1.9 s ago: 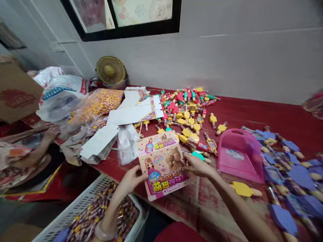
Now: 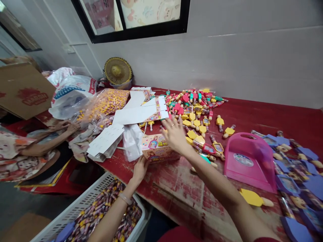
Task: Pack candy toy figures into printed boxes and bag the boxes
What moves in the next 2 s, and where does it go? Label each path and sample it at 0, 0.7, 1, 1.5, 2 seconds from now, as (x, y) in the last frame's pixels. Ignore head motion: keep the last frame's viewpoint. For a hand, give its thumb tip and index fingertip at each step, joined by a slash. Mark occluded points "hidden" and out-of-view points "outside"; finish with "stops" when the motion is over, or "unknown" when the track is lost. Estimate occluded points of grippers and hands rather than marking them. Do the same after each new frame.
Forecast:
filled printed candy toy box: (159, 148) (183, 174) (187, 181) (192, 186) (192, 187)
clear plastic bag: (133, 142) (133, 142) (135, 142) (136, 148) (138, 143)
left hand: (148, 161)/(149, 158) (177, 188)/(176, 174) (140, 149)/(140, 147) (144, 122)/(142, 127) (144, 148)/(140, 144)
right hand: (164, 130)/(164, 122) (164, 140)/(167, 131) (165, 166)/(165, 157) (164, 161)/(160, 148) (170, 153)/(168, 142)

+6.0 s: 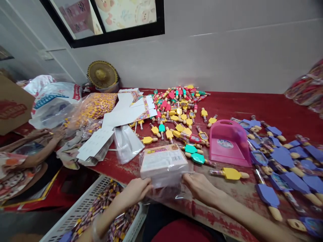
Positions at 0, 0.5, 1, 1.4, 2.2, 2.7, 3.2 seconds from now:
filled printed candy toy box: (164, 165) (168, 152) stops
clear plastic bag: (164, 172) (168, 162) stops
left hand: (153, 184)/(149, 190) (146, 192)/(147, 201) (148, 189)/(155, 203) (156, 196)/(155, 203) (150, 196)/(152, 207) (152, 198)/(149, 208) (137, 196)/(136, 198)
right hand: (186, 179)/(185, 184) (198, 203)/(199, 207) (154, 201)/(154, 201) (156, 206)/(156, 211) (150, 204)/(151, 204) (168, 211)/(167, 216) unknown

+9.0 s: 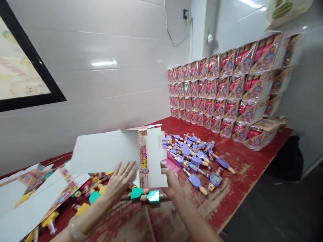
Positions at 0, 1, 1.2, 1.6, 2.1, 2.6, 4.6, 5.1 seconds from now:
folding printed display box with white inside: (121, 157) (123, 183) (123, 183) (168, 143) (194, 123) (210, 133) (102, 217) (116, 202)
left hand: (129, 175)/(136, 171) (124, 210)/(140, 195) (124, 213)/(140, 199) (165, 167)/(168, 165) (193, 136)/(193, 136) (203, 157)/(207, 152) unknown
right hand: (157, 172)/(157, 164) (153, 178)/(151, 164) (155, 177)/(153, 165) (192, 158)/(189, 151) (209, 129)/(206, 125) (227, 148)/(225, 144) (127, 217)/(132, 183) (131, 194)/(137, 176)

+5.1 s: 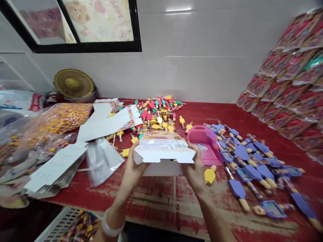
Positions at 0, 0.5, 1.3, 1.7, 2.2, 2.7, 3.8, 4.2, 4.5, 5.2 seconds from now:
folding printed display box with white inside: (164, 151) (163, 158) (145, 158) (158, 147) (167, 136) (161, 138) (158, 132) stops
pink and white slotted cardboard insert: (57, 166) (57, 166) (57, 166) (57, 166) (57, 166) (52, 168) (159, 195) (159, 192) (163, 190) (165, 184)
left hand: (151, 158)/(138, 141) (137, 165)/(138, 144) (120, 176)/(114, 153) (170, 195)/(163, 174) (138, 172)/(141, 167) (70, 168)/(69, 171) (156, 189)/(157, 188) (155, 188)/(156, 201) (162, 194)/(163, 193) (144, 179)/(139, 191)
right hand: (181, 156)/(189, 144) (184, 164)/(184, 150) (169, 166)/(172, 155) (184, 172)/(184, 167) (166, 186)/(163, 176) (165, 185)/(162, 175) (165, 179)/(162, 173) (164, 178)/(163, 176) (170, 172)/(166, 174) (186, 165)/(188, 167)

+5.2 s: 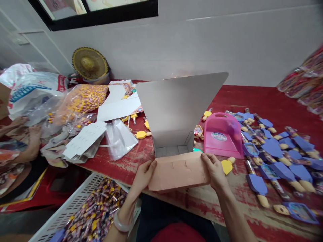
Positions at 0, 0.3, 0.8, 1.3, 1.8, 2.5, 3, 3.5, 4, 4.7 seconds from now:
folding printed display box with white inside: (176, 116) (176, 116) (176, 116) (176, 116) (176, 123) (159, 125) (156, 123) (154, 123) (152, 123) (139, 121)
pink and white slotted cardboard insert: (179, 171) (174, 162) (176, 153) (175, 154) (173, 156) (166, 158) (156, 158) (158, 155) stops
green candy toy figure: (199, 156) (199, 156) (199, 156) (199, 156) (199, 156) (197, 154) (170, 151) (145, 152) (146, 150) (143, 152)
green candy toy figure: hidden hidden hidden hidden hidden (186, 140) (186, 140) (186, 140) (185, 140) (160, 163)
left hand: (156, 161)/(152, 171) (156, 159)/(150, 156) (162, 160)/(160, 154) (162, 147)/(158, 143) (175, 154)/(175, 152) (175, 158)/(176, 149) (175, 162)/(175, 158) unknown
right hand: (202, 154)/(202, 156) (203, 153)/(203, 155) (196, 151)/(194, 150) (188, 144)/(189, 143) (187, 152)/(187, 147) (199, 150)/(201, 145) (177, 157)/(174, 149) (155, 153)/(149, 152) (186, 137)/(188, 132) (163, 167)/(162, 163)

